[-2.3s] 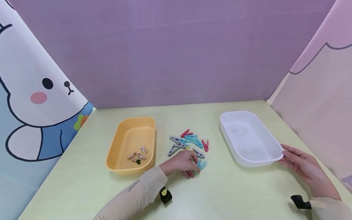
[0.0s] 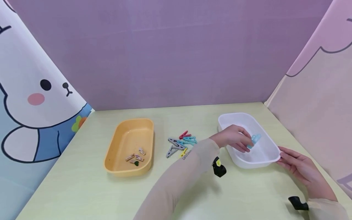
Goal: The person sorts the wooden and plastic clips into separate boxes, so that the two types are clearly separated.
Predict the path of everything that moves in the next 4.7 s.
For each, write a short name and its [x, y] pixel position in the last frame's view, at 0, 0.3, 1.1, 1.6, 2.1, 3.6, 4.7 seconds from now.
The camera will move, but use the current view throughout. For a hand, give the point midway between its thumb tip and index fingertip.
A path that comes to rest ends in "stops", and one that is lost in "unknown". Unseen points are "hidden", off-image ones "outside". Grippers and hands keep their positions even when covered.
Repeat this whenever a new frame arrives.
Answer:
light blue plastic clip: [255, 140] [256, 142] [251, 158] stops
left hand: [251, 143] [252, 146] [248, 153] [251, 151] [252, 149] [204, 146] [198, 160]

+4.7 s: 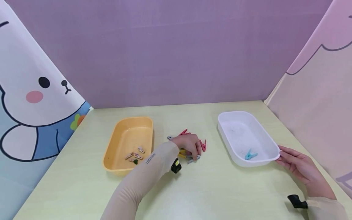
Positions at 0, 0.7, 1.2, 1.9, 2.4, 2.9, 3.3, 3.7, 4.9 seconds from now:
gray plastic clip: [194, 159] [196, 156] [202, 144] [209, 135] [214, 133] [223, 132] [230, 132] [239, 132] [245, 142]
left hand: [198, 158] [200, 153] [204, 141] [210, 131] [215, 129] [222, 127] [229, 127] [236, 127] [244, 136]

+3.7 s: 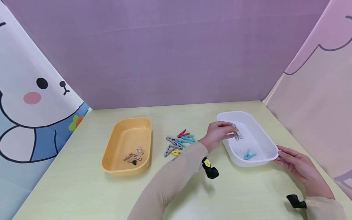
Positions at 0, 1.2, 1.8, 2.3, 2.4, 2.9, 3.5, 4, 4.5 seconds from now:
gray plastic clip: [237, 132] [243, 142] [240, 144] stops
left hand: [234, 128] [243, 136] [243, 136] [240, 131] [238, 130] [220, 129] [202, 136] [187, 142] [182, 147]

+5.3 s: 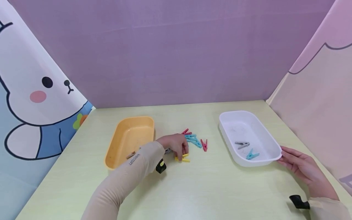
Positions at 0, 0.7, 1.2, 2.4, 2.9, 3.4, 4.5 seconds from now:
yellow plastic clip: [183, 158] [186, 157] [196, 151] [211, 137] [220, 133] [228, 128] [238, 120]
left hand: [184, 158] [186, 156] [196, 150] [211, 136] [220, 132] [227, 127] [236, 119]

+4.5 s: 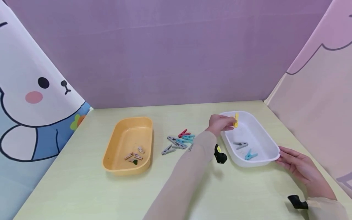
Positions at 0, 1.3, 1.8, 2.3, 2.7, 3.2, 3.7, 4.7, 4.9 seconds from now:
yellow plastic clip: [237, 120] [236, 137] stops
left hand: [234, 120] [235, 128] [236, 126] [231, 126] [217, 128] [195, 134] [177, 143] [172, 148] [173, 147]

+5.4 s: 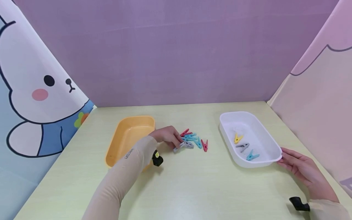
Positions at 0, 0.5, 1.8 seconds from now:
gray plastic clip: [179, 147] [184, 141] hidden
left hand: [180, 146] [185, 141] unknown

